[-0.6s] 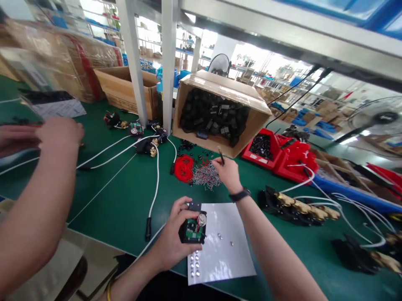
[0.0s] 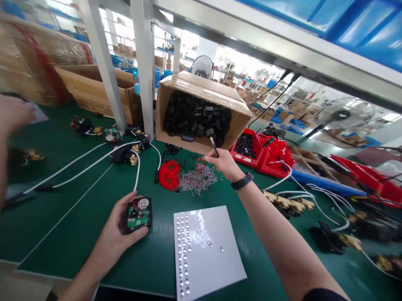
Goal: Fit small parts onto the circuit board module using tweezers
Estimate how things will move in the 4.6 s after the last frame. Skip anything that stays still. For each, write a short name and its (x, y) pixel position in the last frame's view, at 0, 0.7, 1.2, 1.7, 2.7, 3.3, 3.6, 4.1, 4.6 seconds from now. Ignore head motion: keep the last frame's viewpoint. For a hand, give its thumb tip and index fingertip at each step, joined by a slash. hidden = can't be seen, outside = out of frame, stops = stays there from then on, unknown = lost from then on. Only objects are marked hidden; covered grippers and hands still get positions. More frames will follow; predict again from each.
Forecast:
black circuit board module: (138, 214) (159, 228) (160, 230) (159, 231) (161, 229) (191, 231) (194, 229) (190, 234) (194, 232)
black tweezers: (214, 147) (239, 164) (192, 154) (206, 152) (227, 179) (231, 178) (254, 178) (199, 233) (209, 215)
red rubber sealing ring: (200, 166) (223, 195) (195, 181) (204, 174) (226, 197) (225, 194) (238, 187) (217, 209) (196, 231)
left hand: (148, 221)/(136, 195) (167, 236)/(160, 209) (169, 241)/(155, 208) (167, 241)/(156, 210) (172, 236)/(155, 209) (195, 254)/(188, 213) (200, 253)/(192, 206) (202, 255)/(198, 220) (200, 254)/(197, 218)
right hand: (204, 157)/(207, 160) (229, 172)/(230, 175) (188, 160)/(186, 161) (202, 159)/(203, 162) (224, 191)/(228, 189) (232, 184)/(232, 186) (249, 186)/(253, 190) (194, 240)/(196, 249) (205, 223)/(209, 230)

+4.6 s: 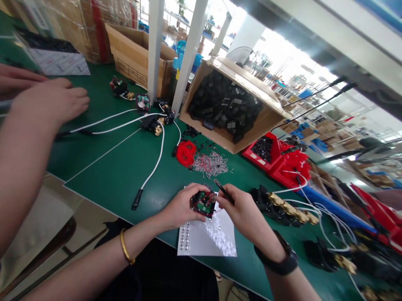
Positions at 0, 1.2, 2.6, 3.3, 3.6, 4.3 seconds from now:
black circuit board module: (205, 203) (207, 202) (210, 204) (211, 207) (210, 204) (214, 209)
black tweezers: (224, 192) (227, 200) (212, 181) (221, 186) (223, 194) (214, 178)
red rubber sealing ring: (210, 201) (212, 202) (214, 203) (212, 206) (211, 204) (214, 209)
left hand: (207, 221)/(210, 193) (210, 222)/(212, 192) (209, 218)/(207, 190) (207, 217)/(211, 197) (212, 204)/(208, 184) (224, 195)/(221, 196)
right hand: (219, 197)/(222, 204) (219, 205)/(224, 211) (213, 190)/(213, 193) (220, 200)/(221, 202) (220, 196)/(217, 207) (213, 193)/(218, 196)

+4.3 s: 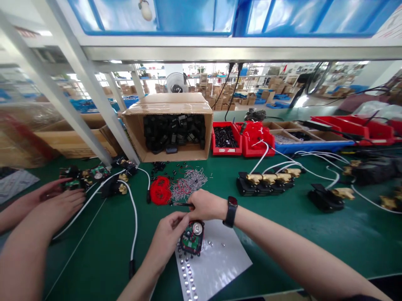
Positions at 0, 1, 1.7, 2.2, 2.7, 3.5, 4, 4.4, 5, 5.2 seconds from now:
black circuit board module: (192, 237) (184, 237) (183, 236) (183, 236) (184, 238) (184, 241) (181, 242) (179, 246) (181, 248) (181, 249)
black tweezers: (183, 204) (201, 229) (199, 227) (199, 229) (178, 157) (194, 235) (185, 226) (184, 235) (188, 224) (196, 221)
red rubber sealing ring: (192, 237) (184, 238) (183, 237) (183, 237) (184, 239) hidden hidden hidden (181, 249) (181, 250)
left hand: (191, 218)/(195, 217) (177, 232)/(180, 219) (181, 250)/(176, 217) (182, 252)/(177, 219) (182, 251)/(177, 219) (190, 256)/(183, 224) (189, 255)/(183, 224) (185, 259)/(179, 226) (185, 267)/(180, 232) (184, 267)/(179, 233)
right hand: (187, 220)/(194, 218) (191, 234)/(189, 233) (189, 246)/(187, 234) (192, 245)/(190, 239) (177, 160)/(179, 161) (190, 237)/(185, 240) (188, 240)/(189, 241) (174, 243)/(184, 238) (183, 246)/(188, 233) (186, 224)/(191, 231)

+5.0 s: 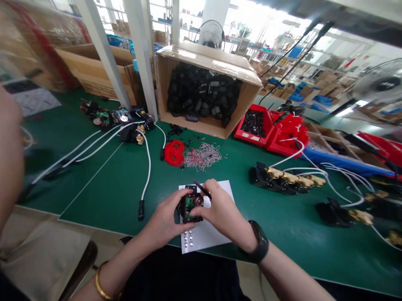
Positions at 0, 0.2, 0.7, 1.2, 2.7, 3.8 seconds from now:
black tweezers: (202, 190) (211, 190) (211, 205) (213, 206) (210, 206) (213, 202)
left hand: (192, 222)/(193, 194) (191, 222)/(192, 194) (183, 203)/(187, 185) (183, 212)/(186, 184) (185, 212)/(187, 184) (188, 218)/(189, 187)
right hand: (194, 206)/(201, 198) (202, 190)/(202, 197) (200, 207)/(196, 204) (195, 219)/(192, 208) (195, 215)/(193, 208) (199, 217)/(194, 212)

